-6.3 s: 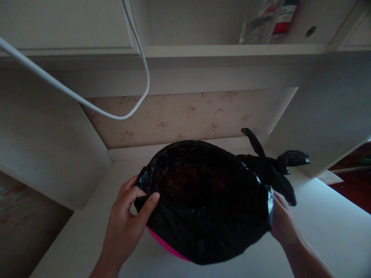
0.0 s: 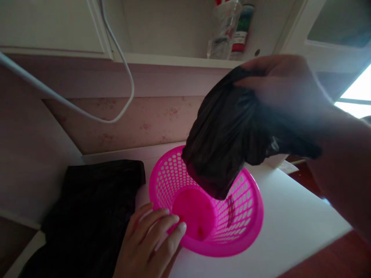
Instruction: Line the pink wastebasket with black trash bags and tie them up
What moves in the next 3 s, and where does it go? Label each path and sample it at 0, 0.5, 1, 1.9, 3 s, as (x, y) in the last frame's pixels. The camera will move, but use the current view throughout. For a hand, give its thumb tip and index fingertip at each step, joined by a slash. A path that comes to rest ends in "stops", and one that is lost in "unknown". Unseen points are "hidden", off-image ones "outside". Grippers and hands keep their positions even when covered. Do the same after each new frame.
black trash bag with rubbish: (216, 171) (184, 175) (179, 185) (168, 186) (170, 185)
left hand: (169, 235)/(184, 229) (150, 212)/(162, 210) (162, 177)/(167, 174) (148, 174)/(157, 177) (153, 178)/(156, 165)

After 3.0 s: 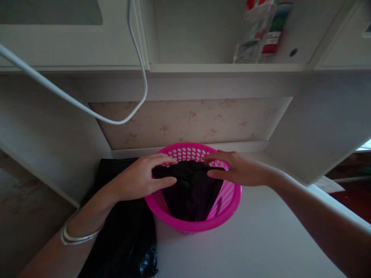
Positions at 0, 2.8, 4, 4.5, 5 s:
black trash bag with rubbish: (190, 187) (201, 224) (194, 198) (197, 191) (199, 187)
left hand: (174, 177)/(176, 165) (140, 264)/outside (136, 163)/(136, 166) (143, 156)/(143, 157) (158, 164)/(153, 155)
right hand: (208, 173)/(202, 166) (266, 273)/outside unknown

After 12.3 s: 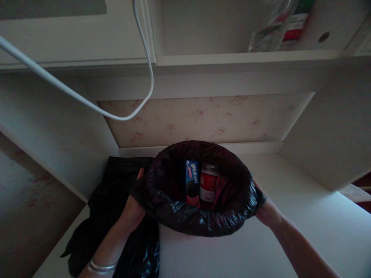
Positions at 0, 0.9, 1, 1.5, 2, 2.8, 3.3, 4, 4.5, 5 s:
black trash bag with rubbish: (199, 189) (200, 186) (201, 184) (201, 182) (200, 180) (199, 175) (198, 172) (195, 176) (206, 176) (203, 171)
left hand: (149, 182)/(140, 171) (158, 164)/(157, 146) (160, 164)/(160, 149) (159, 162)/(159, 152) (155, 149)/(156, 138) (168, 147)/(167, 145) (153, 133)/(153, 131) (143, 170)/(142, 164) (135, 163)/(134, 152) (101, 157)/(103, 152)
right hand: (249, 191)/(237, 165) (220, 144)/(216, 138) (221, 141)/(217, 134) (222, 144)/(223, 131) (216, 143)/(215, 134) (220, 141)/(217, 132) (221, 151)/(217, 133) (250, 162)/(245, 156) unknown

